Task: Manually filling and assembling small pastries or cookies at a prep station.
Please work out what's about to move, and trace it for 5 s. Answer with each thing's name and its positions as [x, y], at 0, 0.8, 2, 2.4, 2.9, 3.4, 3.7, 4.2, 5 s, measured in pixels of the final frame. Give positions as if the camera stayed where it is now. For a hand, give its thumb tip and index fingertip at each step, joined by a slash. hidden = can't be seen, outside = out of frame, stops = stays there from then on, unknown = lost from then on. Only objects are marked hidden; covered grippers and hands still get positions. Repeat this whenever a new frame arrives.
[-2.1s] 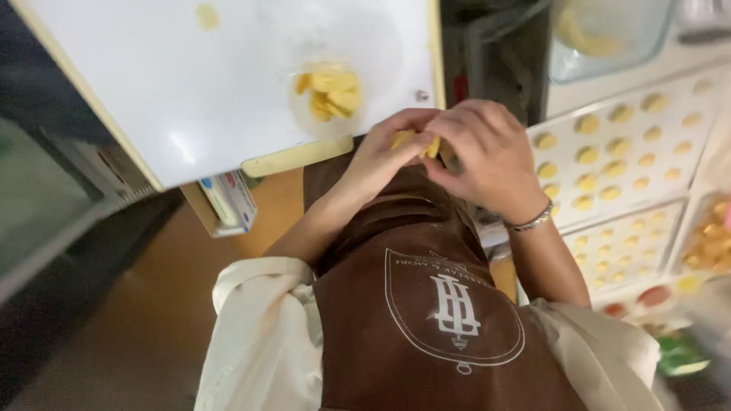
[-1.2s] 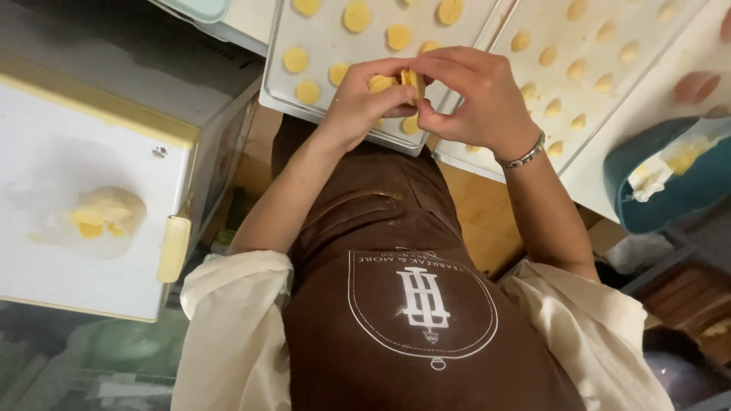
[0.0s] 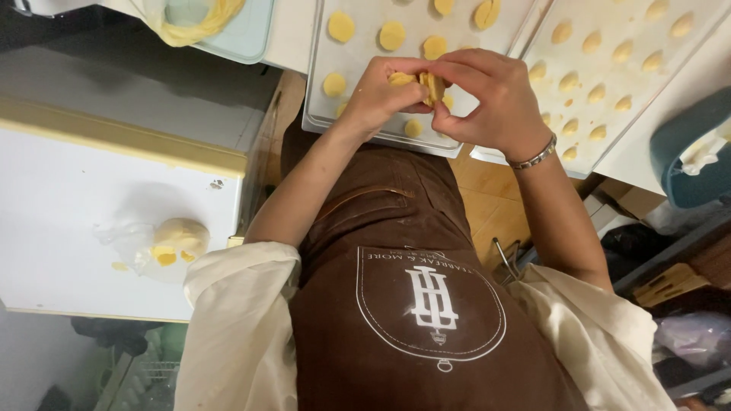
stack of yellow dough slices: [416, 85] [414, 79] [415, 77] [418, 75] [344, 76] [278, 55] [291, 58] [286, 42] [278, 23]
broken yellow dough piece: hidden hidden hidden [448, 57] [374, 21] hidden hidden hidden hidden
round yellow dough slice: hidden hidden hidden hidden hidden hidden hidden [311, 32] [305, 11]
left hand: [423, 87]/[444, 72] [410, 54]/[438, 53] [420, 57]/[440, 55] [421, 48]/[446, 51] [332, 59]/[357, 55] [257, 43]/[282, 32] [294, 41]/[313, 37] [300, 28]/[312, 17] [293, 10]/outside
right hand: [439, 101]/[431, 69] [426, 83]/[436, 44] [435, 75]/[440, 48] [451, 61]/[455, 49] [375, 31]/[382, 23] outside [320, 65]/[295, 37] [316, 48]/[296, 14] [313, 16]/outside

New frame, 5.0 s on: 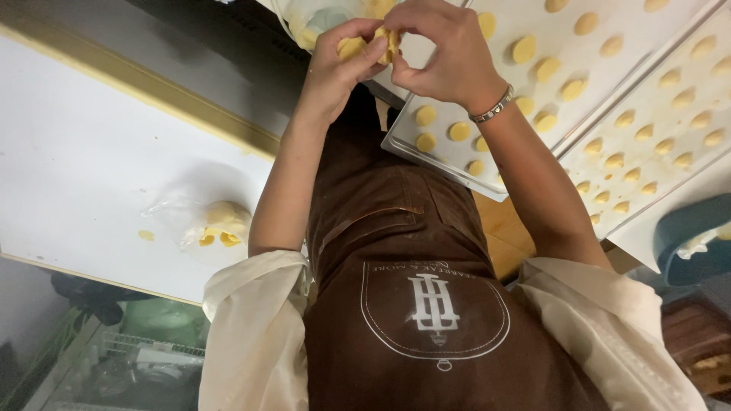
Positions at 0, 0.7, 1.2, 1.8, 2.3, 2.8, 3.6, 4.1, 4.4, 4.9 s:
stack of yellow dough slices: [363, 48] [364, 69] [363, 70] [385, 64] [377, 70] [374, 72] stops
left hand: [379, 39]/[387, 29] [367, 61]/[379, 49] [369, 63]/[379, 53] [387, 55]/[401, 47] [397, 63]/[402, 54] [393, 59]/[403, 53] [401, 72]/[404, 50] [408, 79]/[410, 56] [407, 79]/[410, 55] [405, 75]/[407, 51]

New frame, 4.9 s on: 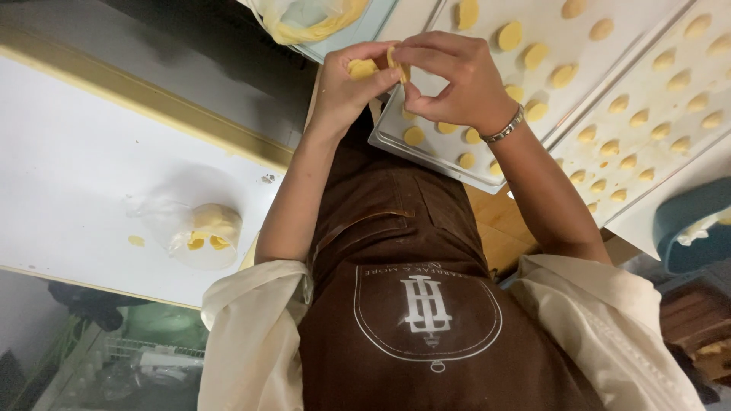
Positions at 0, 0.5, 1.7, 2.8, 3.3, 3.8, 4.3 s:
stack of yellow dough slices: [362, 70] [357, 74] [367, 66] hidden [388, 61] [391, 112] [403, 111]
round yellow dough slice: [399, 63] [391, 48] [398, 49] [462, 6] [446, 63] [442, 108] [448, 109]
left hand: [397, 71]/[398, 46] [364, 41]/[384, 33] [403, 69]/[397, 36] outside [431, 70]/[433, 45] [433, 123]/[440, 83] [437, 127]/[445, 93]
right hand: [411, 82]/[400, 58] [395, 52]/[399, 29] [406, 56]/[396, 30] [477, 10]/outside [448, 78]/[453, 39] [450, 129]/[450, 103] [453, 127]/[457, 98]

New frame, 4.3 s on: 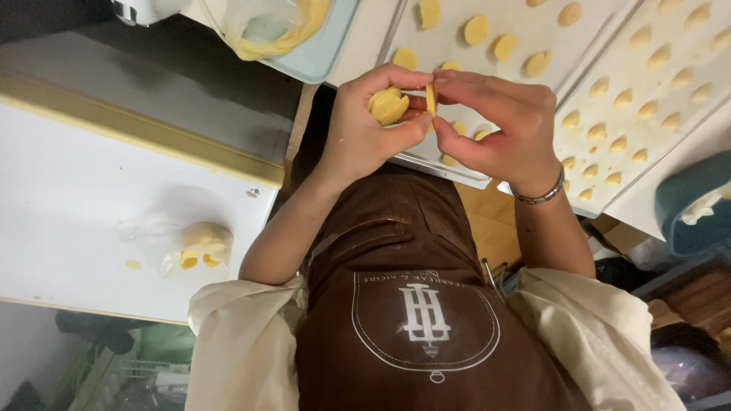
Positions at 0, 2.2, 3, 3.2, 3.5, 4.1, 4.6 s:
stack of yellow dough slices: [387, 105] [460, 67] [449, 71] [452, 71] [473, 64] [444, 57] outside
round yellow dough slice: [431, 99] outside stops
left hand: [423, 118]/[428, 84] [476, 68]/[483, 50] [446, 29]/[482, 38] [444, 27]/[484, 37] [460, 32]/[497, 27] [438, 47]/[457, 30] outside
right hand: [438, 118]/[440, 88] [536, 27]/outside unknown

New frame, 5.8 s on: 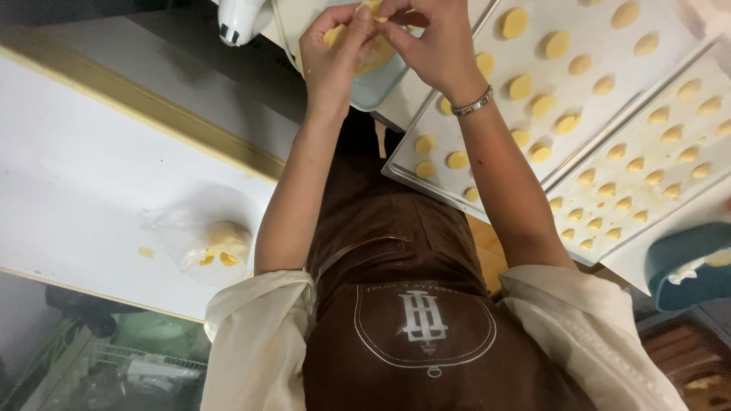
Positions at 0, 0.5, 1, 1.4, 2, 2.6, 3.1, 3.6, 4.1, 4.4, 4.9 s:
stack of yellow dough slices: [346, 31] [362, 19] [456, 113] hidden hidden hidden hidden hidden hidden hidden hidden
broken yellow dough piece: [372, 9] [376, 4] outside stops
round yellow dough slice: hidden [373, 10] [481, 105] [574, 74] [569, 74] hidden hidden hidden hidden hidden hidden
round yellow dough slice: hidden hidden hidden [454, 155] [457, 159] [502, 168] [511, 167] [526, 166] stops
left hand: [360, 12]/[366, 11] [357, 7]/outside [472, 94]/[483, 93] [467, 136]/[478, 140] [467, 137]/[481, 142] [494, 141]/[517, 141] [497, 149]/[513, 139] [510, 177]/[527, 145] [520, 176]/[535, 154] [520, 176]/[533, 154] [519, 176]/[528, 159]
right hand: [379, 21]/[383, 9] [408, 18]/outside [492, 116]/[510, 85] [584, 91]/[599, 76] [582, 93]/[599, 83] [511, 180]/[524, 161] [516, 185]/[532, 169] [530, 181]/[549, 158] [530, 179]/[548, 161] [529, 181]/[546, 162] [526, 184]/[541, 165]

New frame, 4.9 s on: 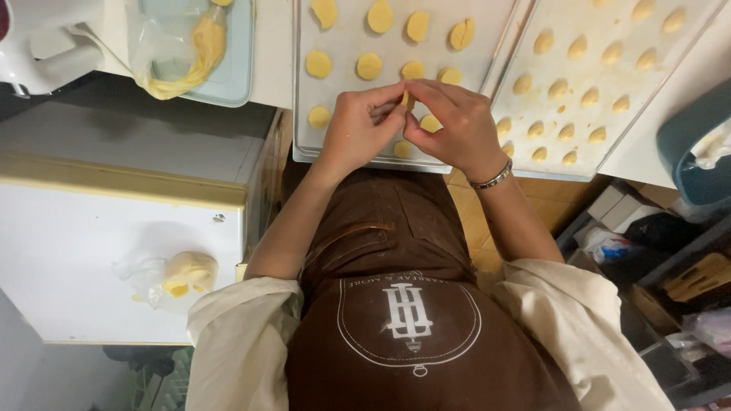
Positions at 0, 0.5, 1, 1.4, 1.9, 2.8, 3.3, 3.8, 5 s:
round yellow dough slice: [407, 99] [403, 98] [273, 75] [141, 34] [157, 2] outside hidden hidden outside
left hand: [404, 106]/[411, 83] [398, 107]/[404, 80] [298, 79]/[294, 50] [200, 34]/[193, 8] [197, 7]/outside [227, 7]/outside [228, 5]/outside [220, 9]/outside outside
right hand: [410, 112]/[410, 85] [406, 111]/[406, 84] [302, 80]/[282, 54] [209, 31]/[189, 17] outside outside unknown

